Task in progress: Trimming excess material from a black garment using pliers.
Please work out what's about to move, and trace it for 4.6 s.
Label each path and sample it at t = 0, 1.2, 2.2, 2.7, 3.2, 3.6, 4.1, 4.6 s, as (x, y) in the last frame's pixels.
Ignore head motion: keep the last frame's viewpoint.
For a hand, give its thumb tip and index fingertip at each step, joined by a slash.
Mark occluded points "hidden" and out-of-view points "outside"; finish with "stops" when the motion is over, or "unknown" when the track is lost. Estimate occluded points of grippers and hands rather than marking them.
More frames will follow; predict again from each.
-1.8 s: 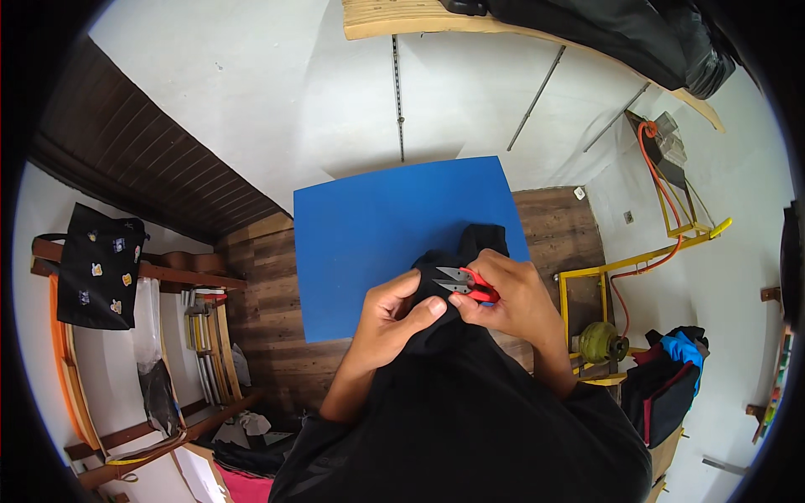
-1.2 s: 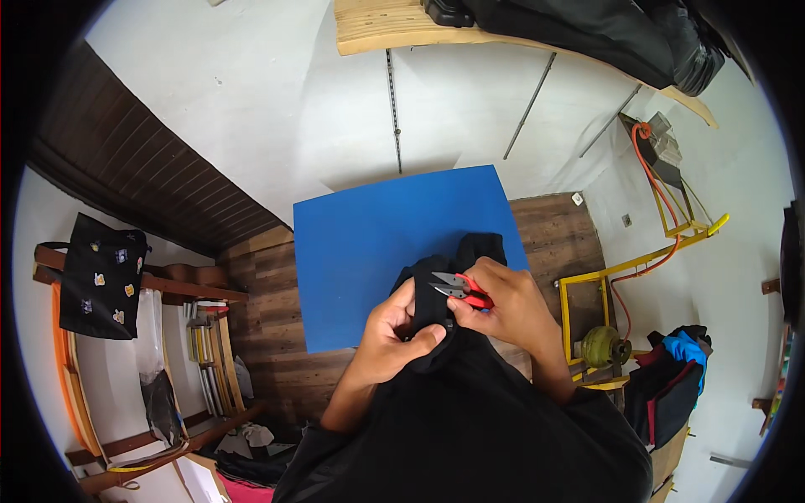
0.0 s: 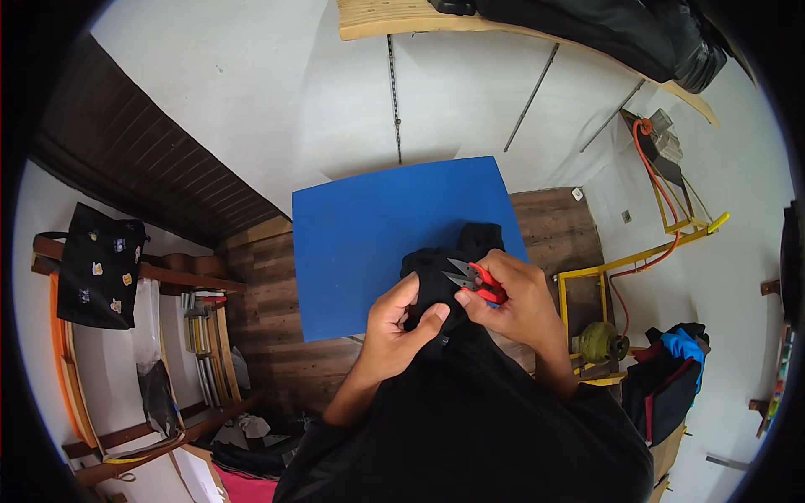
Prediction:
red-handled thread snips: (475, 279) (466, 281) (466, 270) (467, 278) (456, 278) stops
black garment: (444, 289) (445, 278) (437, 277) (436, 278) (425, 287) stops
left hand: (445, 310)/(448, 283) (438, 321)/(448, 287) (428, 271)/(426, 266) (432, 291)/(415, 295) (426, 303)/(406, 305) (423, 306)/(399, 309) stops
right hand: (460, 296)/(481, 281) (455, 293)/(477, 281) (450, 286)/(475, 271) (457, 295)/(476, 275) (459, 297)/(467, 274) (458, 299)/(463, 276) (463, 289)/(468, 268) (460, 295)/(469, 271)

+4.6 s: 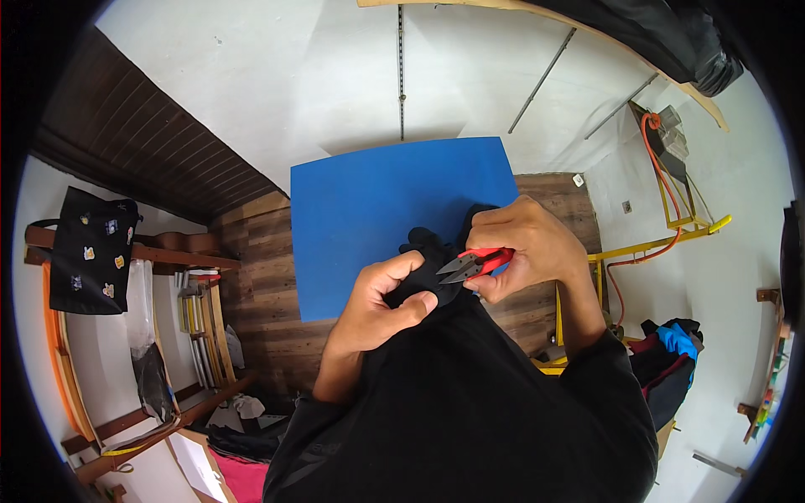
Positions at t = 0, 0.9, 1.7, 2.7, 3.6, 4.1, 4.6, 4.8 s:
black garment: (435, 270) (435, 271) (444, 270) (451, 255) (453, 262) (455, 265) (450, 259) (448, 258)
left hand: (431, 295)/(416, 297) (438, 301)/(422, 301) (438, 300)/(425, 298) (454, 288)/(456, 254) (447, 270)/(454, 256) (458, 295)/(454, 272) (448, 262)/(454, 253) (447, 267)/(455, 254)
right hand: (475, 281)/(487, 256) (470, 282)/(483, 259) (482, 283)/(496, 259) (455, 283)/(481, 272) (466, 269)/(487, 263) (477, 265)/(497, 262) (470, 267)/(493, 263) (467, 268)/(492, 265)

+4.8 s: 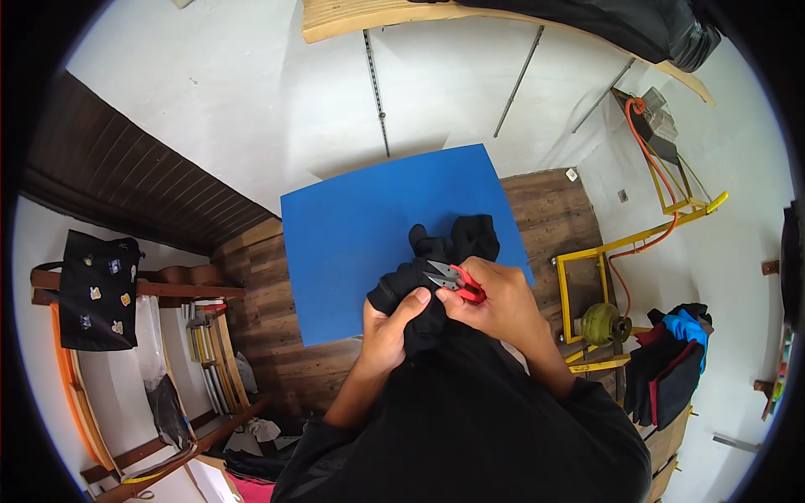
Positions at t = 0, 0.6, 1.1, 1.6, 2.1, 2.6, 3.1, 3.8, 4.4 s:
red-handled thread snips: (455, 280) (455, 270) (461, 267) (460, 255) (453, 258) (452, 253) (456, 261) (461, 267) (459, 271)
black garment: (423, 282) (425, 293) (433, 275) (420, 276) (410, 260) (412, 259) (416, 263) (413, 268) (417, 269)
left hand: (422, 292)/(429, 277) (395, 292)/(433, 271) (420, 284)/(448, 274) (419, 299)/(430, 277) (420, 261)/(429, 245) (419, 264)/(425, 245) (425, 263)/(433, 257) (435, 274)/(437, 268) (440, 278)/(444, 273)
right hand: (443, 290)/(469, 284) (445, 282)/(467, 271) (448, 279)/(461, 253) (447, 266)/(460, 248) (441, 266)/(460, 259) (439, 258)/(459, 253) (444, 269)/(463, 262) (445, 278)/(469, 275) (443, 284)/(471, 281)

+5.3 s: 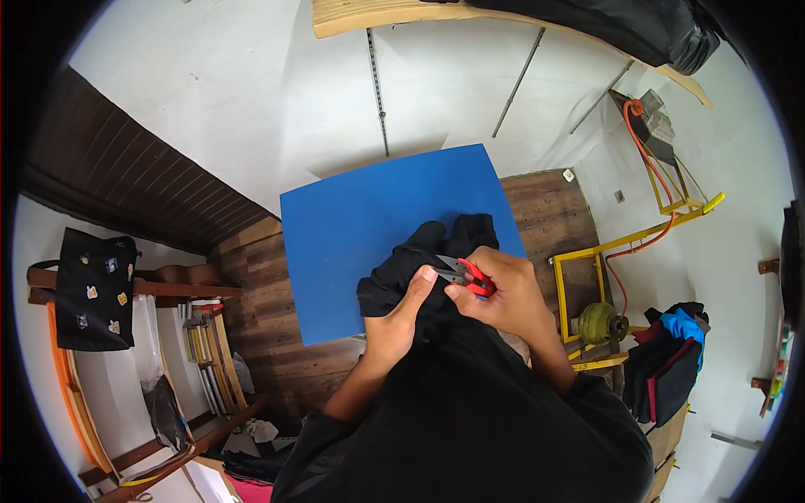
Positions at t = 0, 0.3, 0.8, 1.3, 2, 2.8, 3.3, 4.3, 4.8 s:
red-handled thread snips: (465, 275) (465, 278) (492, 261) (566, 205) (539, 227) (552, 189) (538, 224) (575, 201) (582, 218)
black garment: (416, 269) (421, 273) (439, 268) (484, 238) (479, 236) (497, 244) (483, 218) (488, 236) (519, 254)
left hand: (430, 270)/(439, 261) (435, 275)/(444, 268) (451, 263)/(459, 265) (490, 255)/(470, 249) (387, 206)/(456, 178) (468, 219)/(469, 215) (463, 147)/(489, 159) (427, 231)/(406, 250) (535, 247)/(529, 238)
right hand: (452, 288)/(472, 274) (451, 291)/(472, 280) (474, 271)/(491, 264) (539, 196)/(543, 194) (522, 229)/(523, 221) (536, 193)/(536, 196) (511, 228)/(517, 214) (554, 207)/(558, 210) (559, 230)/(561, 231)

